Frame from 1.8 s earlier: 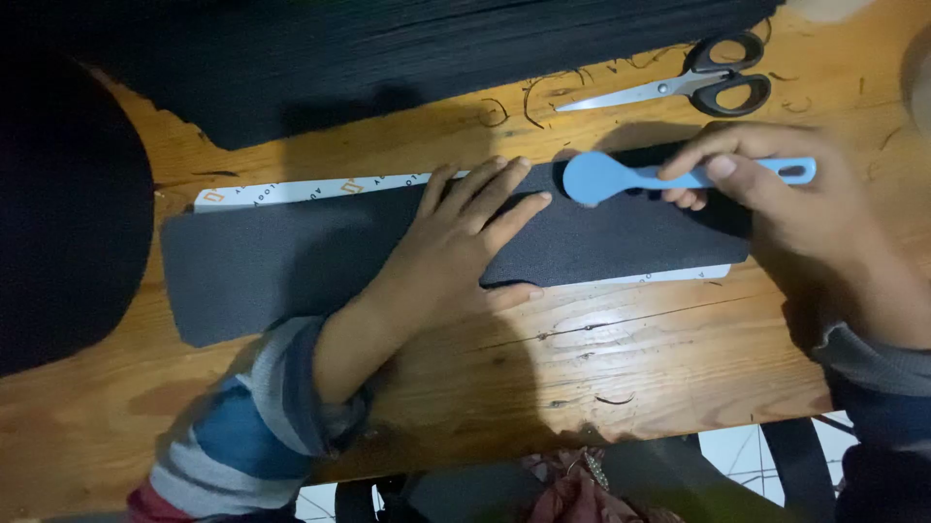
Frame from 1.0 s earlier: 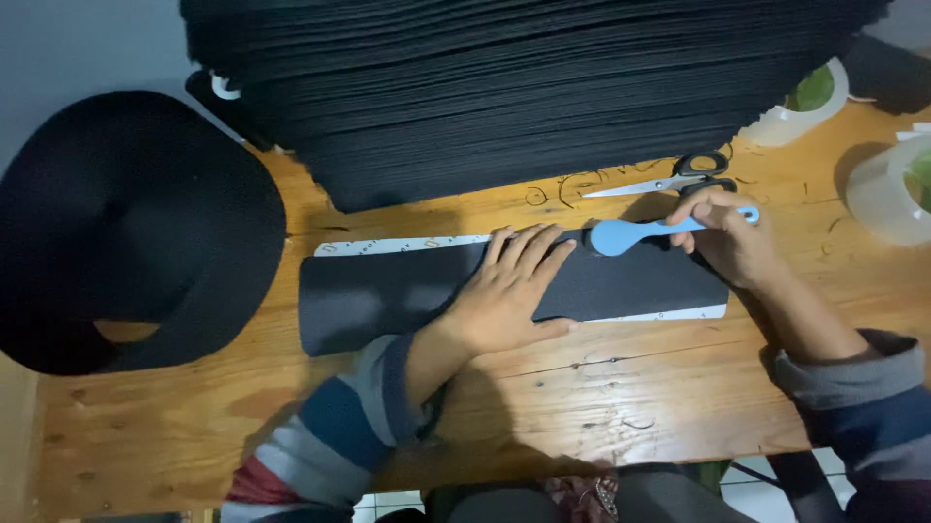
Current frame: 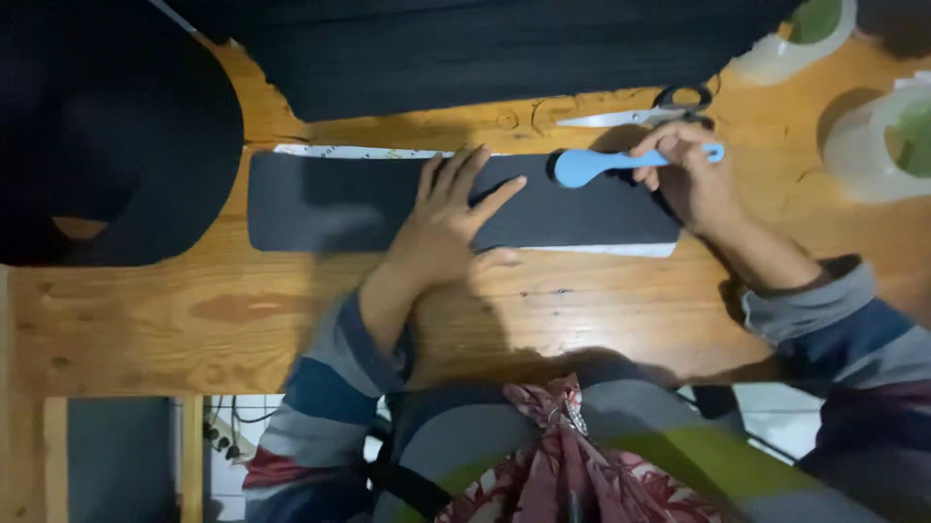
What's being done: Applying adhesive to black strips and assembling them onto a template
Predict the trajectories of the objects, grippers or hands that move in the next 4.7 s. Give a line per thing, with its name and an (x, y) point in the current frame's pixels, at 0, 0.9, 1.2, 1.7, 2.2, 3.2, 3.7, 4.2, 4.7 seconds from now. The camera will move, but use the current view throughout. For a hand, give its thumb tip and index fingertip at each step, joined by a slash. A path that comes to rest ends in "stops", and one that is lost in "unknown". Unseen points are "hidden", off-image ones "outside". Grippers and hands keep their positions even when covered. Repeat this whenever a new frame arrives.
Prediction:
light blue plastic spoon: (626, 161) (621, 158) (626, 163) (591, 170) (606, 155) (609, 147) (602, 150) (608, 170) (605, 156)
black fabric strip: (468, 200) (472, 205) (476, 206) (476, 200) (480, 205) (481, 202) (485, 202) (510, 205) (527, 210)
white printed template: (474, 200) (474, 200) (474, 200) (474, 200) (474, 200) (474, 200) (474, 200) (505, 210) (515, 220)
left hand: (522, 260)/(523, 179) (492, 251)/(502, 176) (497, 253)/(505, 172) (498, 255)/(495, 155) (493, 256)/(503, 164) (496, 256)/(503, 166) (497, 258)/(504, 163) (475, 269)/(485, 160) (484, 271)/(492, 167)
right hand: (660, 144)/(638, 149) (647, 137)/(628, 147) (659, 145)/(634, 152) (621, 152)/(594, 164) (636, 143)/(610, 145) (640, 138)/(622, 144) (633, 142)/(613, 151) (636, 149)/(607, 160) (634, 140)/(614, 152)

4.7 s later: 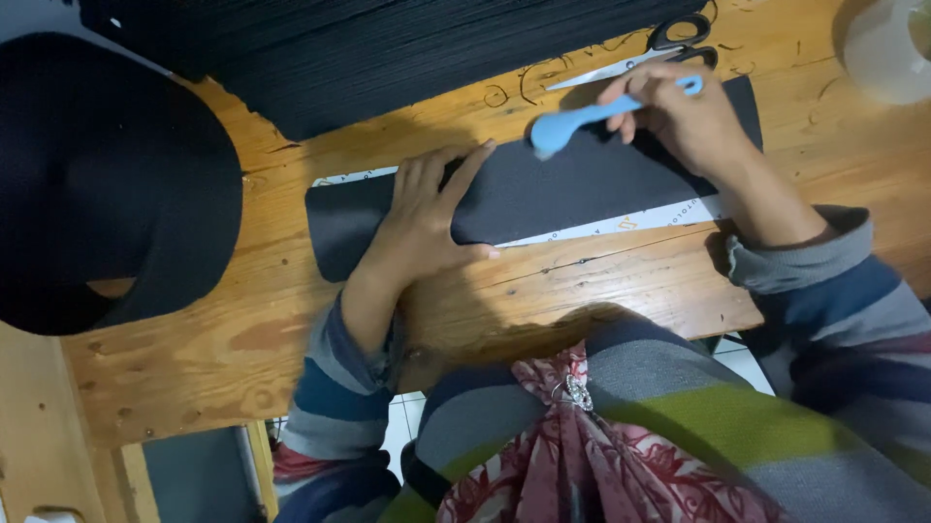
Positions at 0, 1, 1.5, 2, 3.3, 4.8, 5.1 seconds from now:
light blue plastic spoon: (604, 112) (576, 134) (571, 142) (550, 186) (555, 185) (541, 211) (561, 143)
black fabric strip: (531, 185) (544, 185) (555, 183) (565, 184) (588, 182) (599, 180) (605, 179)
white printed template: (521, 196) (525, 195) (534, 194) (547, 195) (562, 198) (575, 198) (580, 196)
left hand: (499, 254)/(488, 148) (503, 247)/(486, 146) (511, 249)/(492, 141) (526, 256)/(504, 147) (484, 267)/(482, 151) (501, 267)/(494, 156) (505, 266)/(499, 155)
right hand: (631, 88)/(612, 105) (604, 116)/(575, 125) (592, 122)/(590, 134) (562, 162)/(542, 181) (573, 161)/(552, 177) (552, 191)/(535, 209) (587, 122)/(557, 135)

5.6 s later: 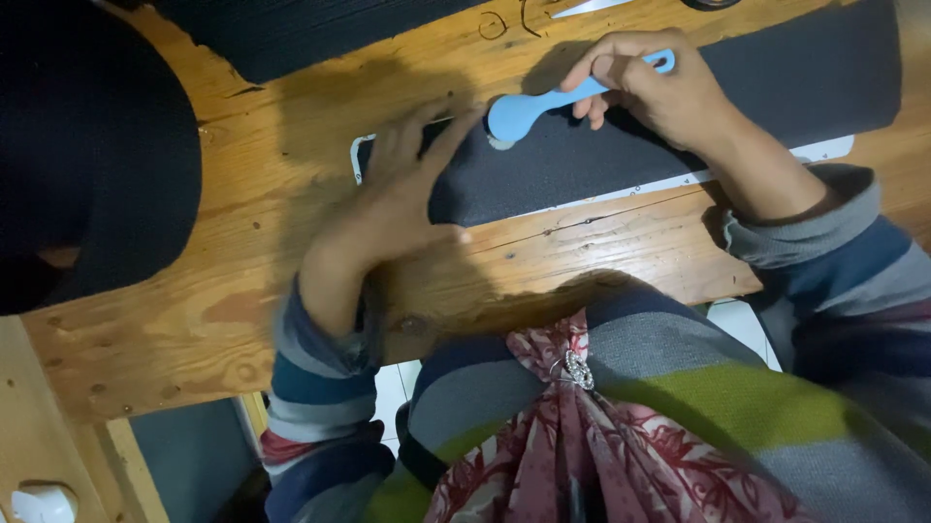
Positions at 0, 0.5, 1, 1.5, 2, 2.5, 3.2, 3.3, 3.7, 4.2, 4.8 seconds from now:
light blue plastic spoon: (567, 96) (527, 165) (511, 159) (514, 128) (498, 126) (488, 121) (479, 139) (477, 140) (437, 162) (413, 156) (423, 201)
left hand: (457, 240)/(473, 110) (441, 237)/(438, 107) (438, 234)/(434, 102) (439, 236)/(429, 100) (440, 234)/(430, 98) (441, 235)/(431, 97) (357, 157)/(355, 145) (357, 159)/(355, 147) (363, 162)/(363, 129) (355, 161)/(366, 142) (361, 160)/(366, 140)
right hand: (598, 64)/(567, 86) (535, 139)/(522, 162) (526, 135)/(506, 150) (536, 102)/(512, 118) (519, 106)/(493, 120) (520, 99)/(487, 114) (501, 113)/(476, 129) (499, 115)/(475, 131) (453, 147)/(435, 155) (427, 139)/(411, 148) (433, 175)/(421, 185)

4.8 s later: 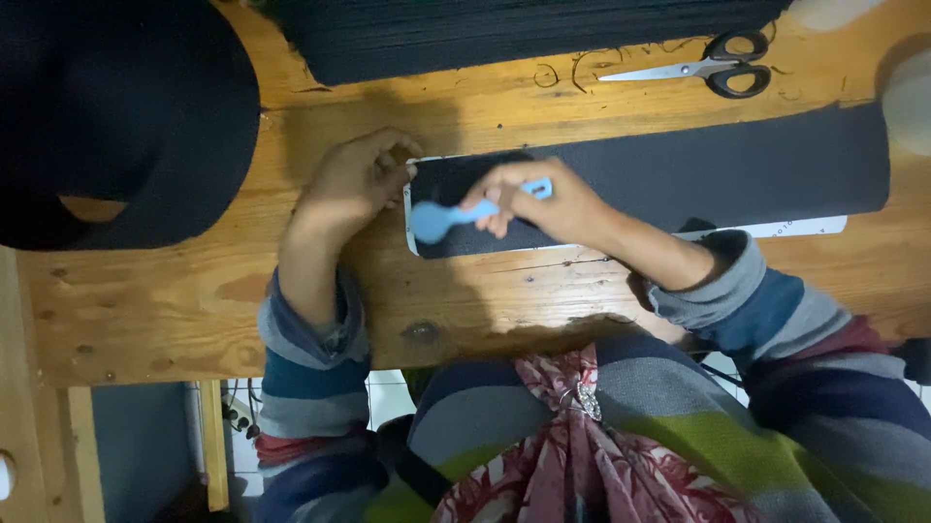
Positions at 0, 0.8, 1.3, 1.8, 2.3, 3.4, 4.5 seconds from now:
light blue plastic spoon: (471, 212) (536, 165) (596, 142) (582, 152) (611, 163) (610, 179) (615, 195)
black fabric strip: (649, 186) (635, 174) (613, 171) (597, 159) (554, 139) (524, 164) (521, 167)
white printed template: (626, 198) (614, 189) (602, 192) (589, 191) (546, 175) (527, 180) (527, 182)
left hand: (413, 169)/(421, 153) (412, 178)/(404, 147) (419, 176)/(409, 126) (447, 196)/(445, 134) (411, 218)/(412, 146) (470, 236)/(470, 146) (481, 231)/(477, 142)
right hand: (487, 190)/(472, 198) (562, 143)/(538, 151) (625, 122)/(599, 127) (608, 134)/(584, 138) (639, 145)/(608, 149) (633, 157)/(608, 165) (638, 178)/(616, 188)

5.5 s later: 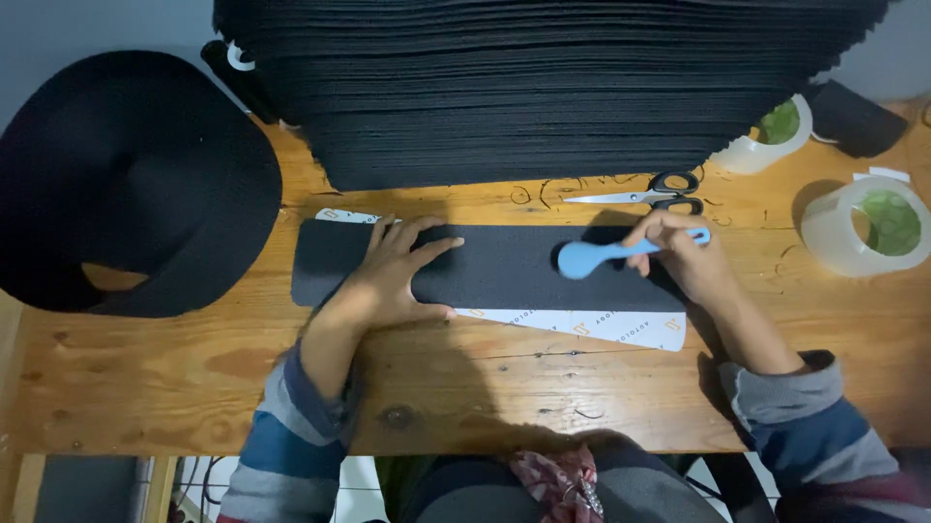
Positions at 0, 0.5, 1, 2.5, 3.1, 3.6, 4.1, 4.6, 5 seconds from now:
light blue plastic spoon: (623, 250) (615, 297) (618, 296) (702, 224) (680, 214) stops
left hand: (453, 319)/(456, 243) (457, 317)/(462, 239) (456, 316)/(461, 241) (452, 318)/(463, 260) (453, 320)/(459, 261) (451, 321)/(460, 261) (449, 297)/(456, 263) (448, 285)/(452, 242) (434, 303)/(447, 236)
right hand: (648, 237)/(626, 241) (633, 265)/(618, 276) (630, 277)/(620, 292) (729, 231)/(722, 216) (601, 333)/(592, 270) (611, 308)/(616, 279) (607, 318)/(611, 261) (619, 301)/(612, 250) (623, 280)/(641, 277)

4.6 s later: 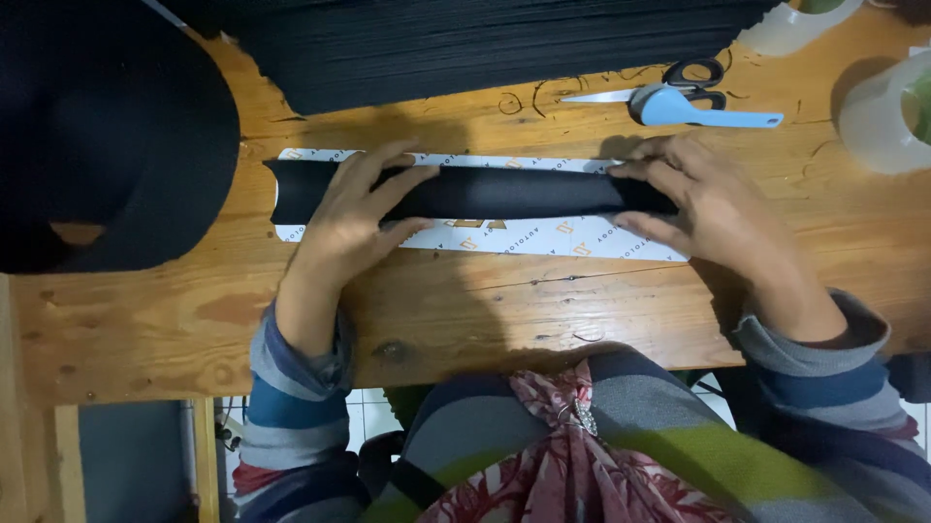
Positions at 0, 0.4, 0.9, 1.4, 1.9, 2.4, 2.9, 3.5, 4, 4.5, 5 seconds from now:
black fabric strip: (487, 192) (486, 190) (490, 183) (494, 188) (499, 174) (516, 182) (517, 146) (510, 166) (513, 167) stops
left hand: (431, 218)/(430, 169) (420, 237)/(425, 161) (379, 204)/(376, 174) (386, 206)/(373, 190) (375, 216)/(361, 149) (328, 193)/(333, 178) (285, 161)/(230, 121) (288, 171)/(274, 148) (408, 209)/(377, 132) (402, 219)/(390, 164) (395, 216)/(395, 186)
right hand: (622, 223)/(616, 165) (628, 198)/(649, 193) (635, 188)/(634, 174) (635, 187)/(634, 174) (646, 221)/(635, 149) (727, 167)/(707, 148) (740, 135)/(757, 108) (732, 139)/(723, 126) (713, 140)/(710, 128) (700, 155)/(712, 150) (712, 152)/(718, 140)

